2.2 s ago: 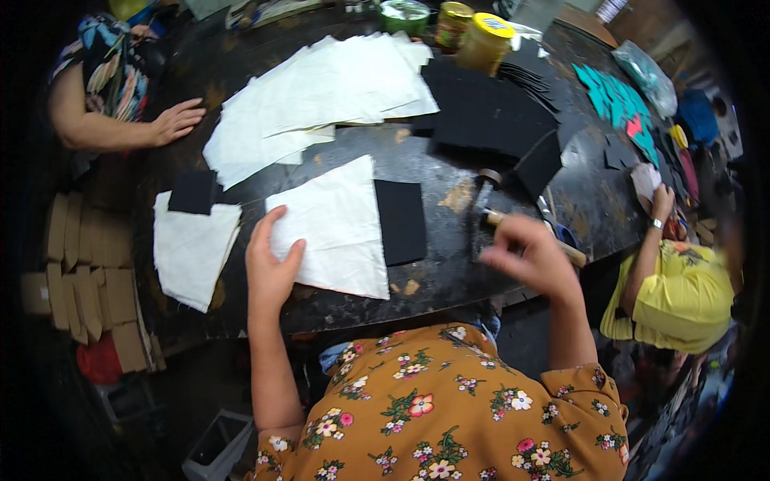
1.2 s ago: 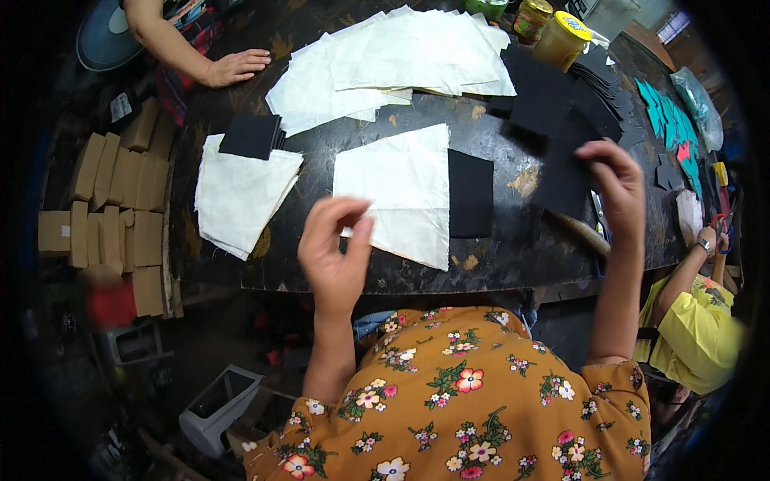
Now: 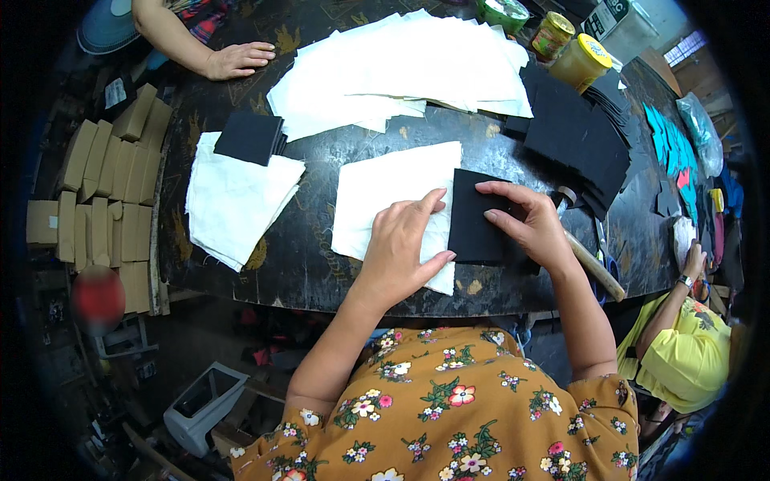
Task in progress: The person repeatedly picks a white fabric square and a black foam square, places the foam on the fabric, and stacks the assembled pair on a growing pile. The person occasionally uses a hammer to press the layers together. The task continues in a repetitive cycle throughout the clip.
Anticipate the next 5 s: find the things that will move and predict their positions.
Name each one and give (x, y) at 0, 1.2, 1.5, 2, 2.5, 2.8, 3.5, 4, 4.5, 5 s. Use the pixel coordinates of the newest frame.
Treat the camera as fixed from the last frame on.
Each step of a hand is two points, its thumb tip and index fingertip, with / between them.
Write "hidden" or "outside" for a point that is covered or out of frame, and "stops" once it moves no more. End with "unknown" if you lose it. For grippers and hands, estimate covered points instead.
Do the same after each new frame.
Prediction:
white fabric piece: (421, 63) (404, 62) (405, 60) (350, 28) (442, 242) (449, 286) (410, 208) (413, 207) (399, 199) (399, 199)
black foam square: (481, 216) (464, 219) (478, 218) stops
black foam square: hidden hidden hidden hidden hidden hidden (564, 126) (564, 126) (553, 118) (511, 197)
left hand: (448, 256)/(442, 190) (354, 66)/(331, 56) (351, 65)/(336, 59) (355, 15)/outside (402, 205)/(414, 162) (427, 321)/(472, 262) (358, 212)/(353, 183) (346, 215)/(334, 180) (343, 212)/(331, 177) (407, 219)/(412, 199)
right hand: (489, 215)/(480, 188) (449, 264)/(446, 183) (495, 110)/(485, 63) (481, 79)/(477, 41) (511, 165)/(490, 138) (533, 267)/(462, 163) (448, 165)/(447, 122) (578, 129)/(587, 111) (553, 121)/(572, 108) (536, 195)/(532, 177)

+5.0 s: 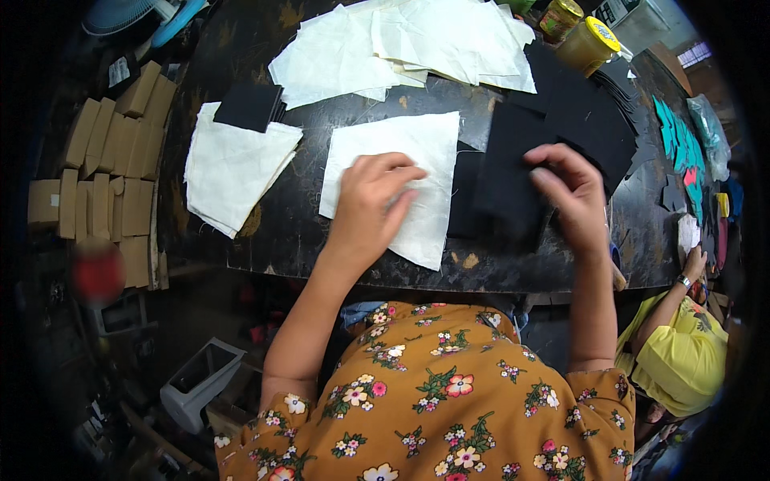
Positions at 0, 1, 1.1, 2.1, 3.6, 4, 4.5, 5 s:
white fabric piece: (443, 36) (443, 36) (443, 36) (443, 36) (462, 117) (429, 214) (399, 180) (395, 170)
black foam square: (511, 174) (470, 212) (468, 215) (474, 199) stops
left hand: (405, 193)/(411, 173) (441, 238)/(431, 167) (441, 238)/(431, 166) (398, 82)/(384, 61) (471, 28)/(538, 17) (380, 217)/(372, 167) (354, 194)/(344, 156) (357, 198)/(346, 165)
right hand: (539, 176)/(535, 158) (481, 224)/(468, 199) (482, 220)/(468, 197) (481, 143)/(470, 94) (552, 53)/(482, 27) (493, 176)/(486, 139) (450, 132)/(456, 104) (574, 117)/(595, 98)

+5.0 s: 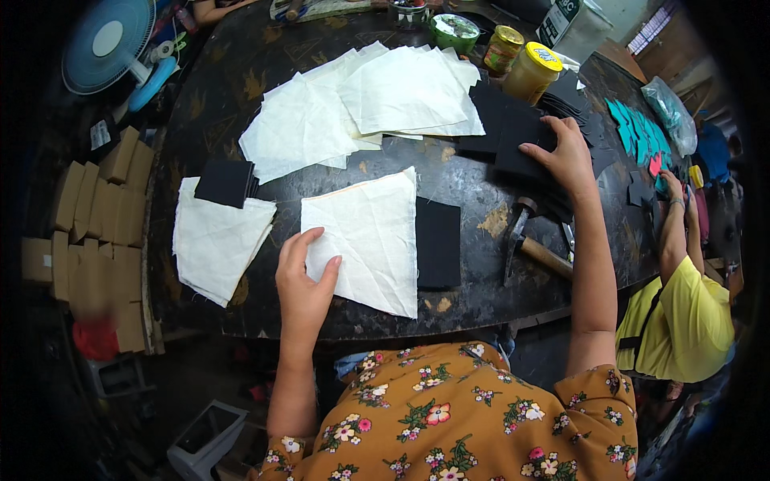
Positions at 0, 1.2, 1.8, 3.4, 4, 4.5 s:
white fabric piece: (411, 93) (411, 93) (411, 93) (409, 97) (432, 214) (367, 245)
black foam square: (527, 142) (437, 239) stops
left hand: (333, 261)/(319, 232) (376, 271)/(368, 256) (412, 282)/(394, 262) unknown
right hand: (527, 146)/(544, 122) (439, 252)/(433, 230) (443, 253)/(432, 228) (421, 83)/(421, 82) (442, 250)/(437, 184) (427, 278)/(436, 212)

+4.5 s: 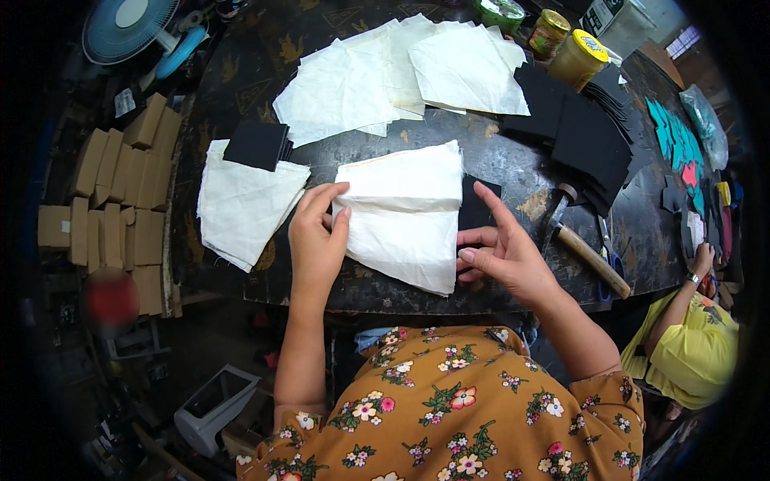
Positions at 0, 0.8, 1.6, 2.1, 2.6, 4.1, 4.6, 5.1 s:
hammer with wooden handle: (571, 240) (571, 240) (571, 240) (571, 240) (571, 240) (576, 228) (514, 165) (520, 238)
black foam square: (586, 138) (582, 135) (622, 137) (480, 215) (477, 213) (473, 221) stops
left hand: (346, 215)/(345, 185) (346, 230)/(333, 179) (440, 243)/(445, 190) (446, 204)/(459, 170) (453, 235)/(449, 159) (398, 190)/(375, 136) (379, 189)/(358, 151) (379, 187)/(361, 158)
right hand: (463, 256)/(476, 189) (588, 140)/(595, 126) (622, 137)/(621, 113) (489, 234)/(501, 200) (483, 230)/(492, 201) (581, 256)/(587, 238) (512, 202)/(516, 174) (522, 262)/(516, 233)

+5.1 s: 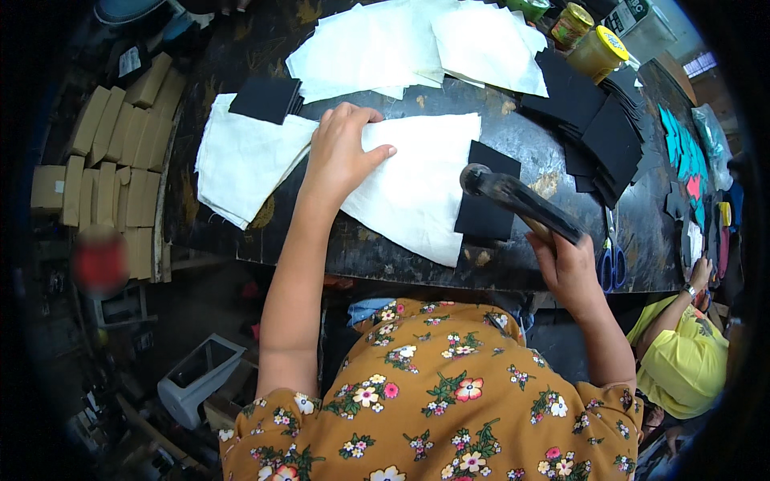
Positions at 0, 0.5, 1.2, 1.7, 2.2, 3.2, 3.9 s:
hammer with wooden handle: (532, 214) (507, 235) (581, 213) stops
white fabric piece: (415, 183) (412, 186) (232, 103) (237, 168) stops
black foam square: (487, 195) (487, 195) (340, 86) (255, 106) stops
left hand: (389, 151)/(373, 121) (390, 150)/(376, 124) (213, 110)/(207, 80) (189, 145)/(162, 134) (248, 40)/(243, 22) (506, 255)/(484, 238) (524, 308)/(504, 298)
right hand: (531, 241)/(528, 210) (529, 260)/(521, 227) (596, 225)/(612, 193) (461, 288)/(462, 274) (378, 365)/(373, 357) (493, 279)/(481, 252) (523, 336)/(514, 311)

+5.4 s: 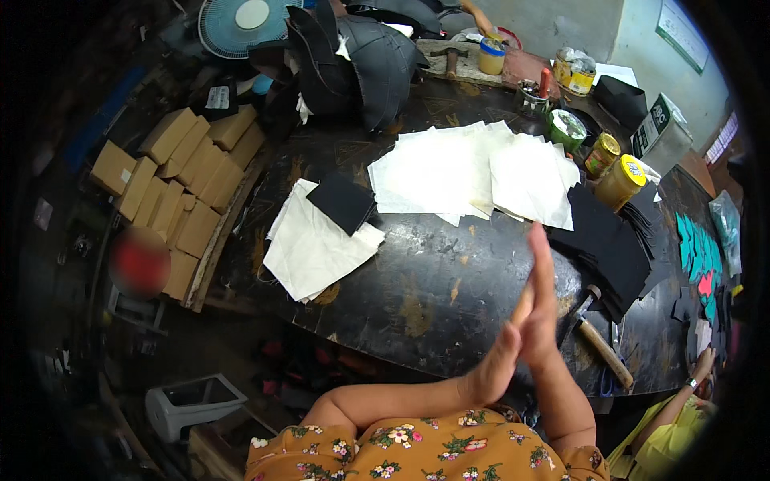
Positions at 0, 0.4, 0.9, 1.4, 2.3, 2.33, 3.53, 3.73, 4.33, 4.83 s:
white fabric piece: (531, 180) (531, 180) (529, 175) (528, 165) (572, 127) (584, 123) (467, 299) stops
black foam square: (624, 265) (624, 265) (624, 265) (624, 265) (624, 265) (624, 265) (624, 265) (624, 265) (618, 269) (570, 294)
left hand: (492, 304)/(529, 255) (530, 341)/(531, 239) (503, 164)/(482, 155) (516, 117)/(505, 109) (497, 167)/(501, 152) (496, 167)/(501, 153) (486, 320)/(497, 271) (487, 327)/(498, 272) (475, 307)/(489, 272) (480, 347)/(504, 279)
right hand: (500, 328)/(516, 245) (516, 308)/(503, 265) (512, 337)/(511, 321) (550, 215)/(577, 159) (589, 123)/(586, 110) (605, 116)/(602, 106) (613, 304)/(619, 294) (627, 271)/(647, 250) (634, 253)/(645, 246) (591, 292)/(592, 267)

